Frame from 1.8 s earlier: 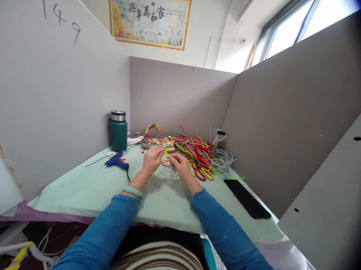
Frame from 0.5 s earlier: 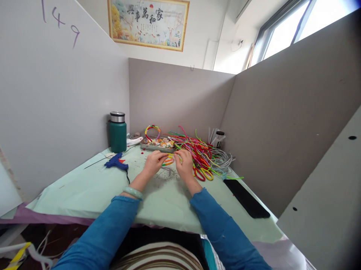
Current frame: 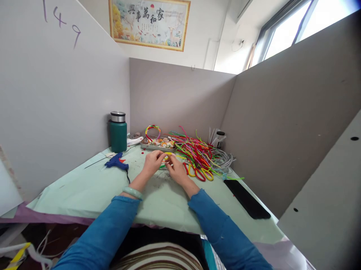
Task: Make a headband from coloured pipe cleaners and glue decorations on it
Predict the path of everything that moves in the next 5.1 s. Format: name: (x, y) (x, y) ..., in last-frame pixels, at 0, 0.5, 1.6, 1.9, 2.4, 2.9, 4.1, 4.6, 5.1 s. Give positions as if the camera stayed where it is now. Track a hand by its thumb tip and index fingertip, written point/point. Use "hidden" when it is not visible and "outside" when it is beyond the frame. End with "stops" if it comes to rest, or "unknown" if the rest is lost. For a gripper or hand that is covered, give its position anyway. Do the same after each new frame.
left hand: (166, 154)/(165, 156) (166, 154)/(167, 156) (169, 160)/(171, 161) (170, 162)/(172, 159) (164, 153)/(165, 152) (165, 154)/(165, 156) (164, 154)/(166, 153) (169, 160)/(171, 161) (170, 162)/(172, 160)
right hand: (167, 164)/(165, 156) (166, 163)/(164, 165) (175, 156)/(173, 157) (174, 159)/(172, 161) (172, 159)/(169, 158) (166, 164)/(164, 157) (171, 157)/(167, 158) (174, 156)/(172, 157) (174, 158)/(170, 161)

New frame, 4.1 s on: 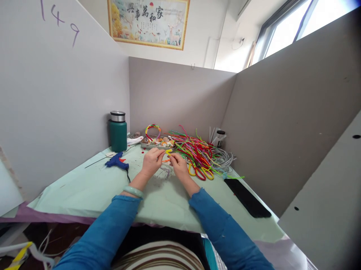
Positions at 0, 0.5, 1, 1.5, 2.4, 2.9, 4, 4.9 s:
multicoloured pipe-cleaner headband: (168, 156) (171, 159) (170, 163) (166, 161) (167, 156) (172, 160) (166, 161) (166, 158)
lavender pipe cleaner: (166, 169) (169, 171) (168, 172) (164, 175) (166, 171) (167, 172) (163, 177) (165, 176)
left hand: (164, 153)/(166, 152) (169, 159)/(171, 160) (170, 161)/(173, 160) (164, 153)/(164, 154) (164, 153)/(166, 153) (171, 162)/(172, 163) (165, 152)/(164, 154) (163, 152)/(164, 151)

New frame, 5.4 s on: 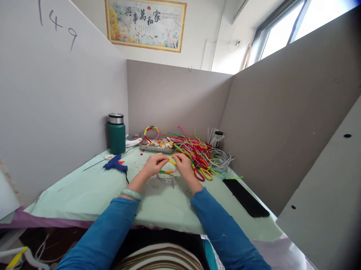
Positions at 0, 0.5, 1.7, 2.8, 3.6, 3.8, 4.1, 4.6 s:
lavender pipe cleaner: (168, 179) (168, 179) (162, 178) (167, 179) (163, 183) stops
left hand: (168, 160)/(169, 162) (169, 160)/(170, 159) (162, 153)/(163, 154) (166, 157)/(165, 157) (162, 154)/(163, 155) (163, 155)/(165, 155) (167, 159)/(170, 159) (170, 161)/(171, 159)
right hand: (174, 156)/(172, 158) (173, 158)/(171, 160) (170, 161)/(166, 161) (178, 155)/(175, 154) (168, 163)/(165, 165) (167, 163)/(164, 163) (175, 155)/(172, 156) (171, 161)/(169, 163)

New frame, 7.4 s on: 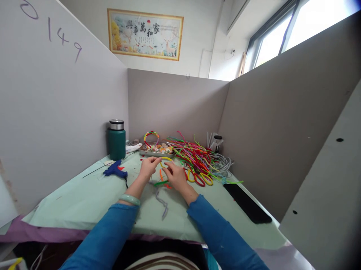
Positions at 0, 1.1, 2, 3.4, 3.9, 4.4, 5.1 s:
lavender pipe cleaner: (162, 202) (162, 192) (163, 197) (163, 200) (162, 200) (162, 202) (163, 205)
left hand: (162, 158)/(160, 163) (168, 165)/(170, 166) (163, 159)/(162, 163) (170, 167)/(170, 169) (164, 160)/(164, 160) (166, 160)/(164, 165) (167, 164)/(169, 164)
right hand: (165, 169)/(163, 166) (177, 159)/(176, 160) (168, 166)/(166, 166) (173, 163)/(171, 165) (176, 161)/(172, 161) (165, 169)/(164, 170) (172, 163)/(169, 162)

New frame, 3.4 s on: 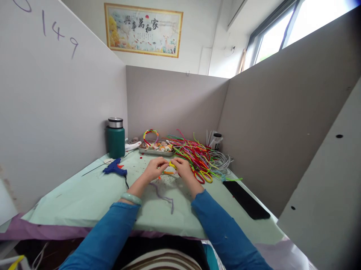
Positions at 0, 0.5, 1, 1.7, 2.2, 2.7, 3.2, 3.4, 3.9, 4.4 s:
multicoloured pipe-cleaner headband: (170, 168) (166, 166) (166, 169) (167, 172) (171, 173) (166, 169) (166, 173) stops
lavender pipe cleaner: (163, 197) (162, 197) (162, 199) (167, 209) stops
left hand: (169, 165)/(169, 166) (163, 157)/(163, 158) (165, 158)/(163, 163) (167, 162)/(169, 162) (170, 165)/(170, 160) (163, 158)/(162, 161) (165, 159)/(163, 165) (166, 159)/(164, 167) (166, 165)/(166, 162) (167, 161)/(164, 165)
right hand: (172, 161)/(170, 163) (176, 159)/(172, 159) (165, 167)/(163, 168) (171, 161)/(168, 160) (171, 163)/(173, 164) (171, 163)/(167, 160) (171, 162)/(168, 159) (170, 163)/(165, 161) stops

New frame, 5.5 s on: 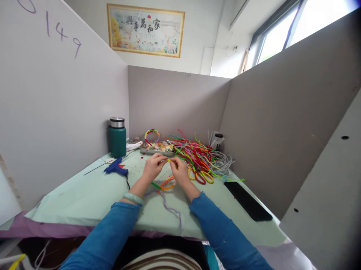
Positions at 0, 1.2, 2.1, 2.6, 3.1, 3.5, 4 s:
multicoloured pipe-cleaner headband: (168, 174) (168, 176) (169, 177) (165, 167) (160, 162) (158, 161) (163, 166)
lavender pipe cleaner: (168, 208) (168, 208) (168, 208) (168, 208) (172, 202) (181, 184) (188, 170)
left hand: (167, 161)/(168, 159) (166, 165)/(167, 163) (168, 163)/(166, 166) (158, 157)/(157, 160) (151, 152)/(150, 156) (150, 150)/(148, 153) (159, 155)/(158, 156)
right hand: (172, 163)/(170, 162) (172, 164)/(170, 164) (171, 165)/(169, 165) (174, 166)/(174, 170) (164, 190)/(161, 191) (180, 169)/(179, 171) (183, 160)/(183, 161)

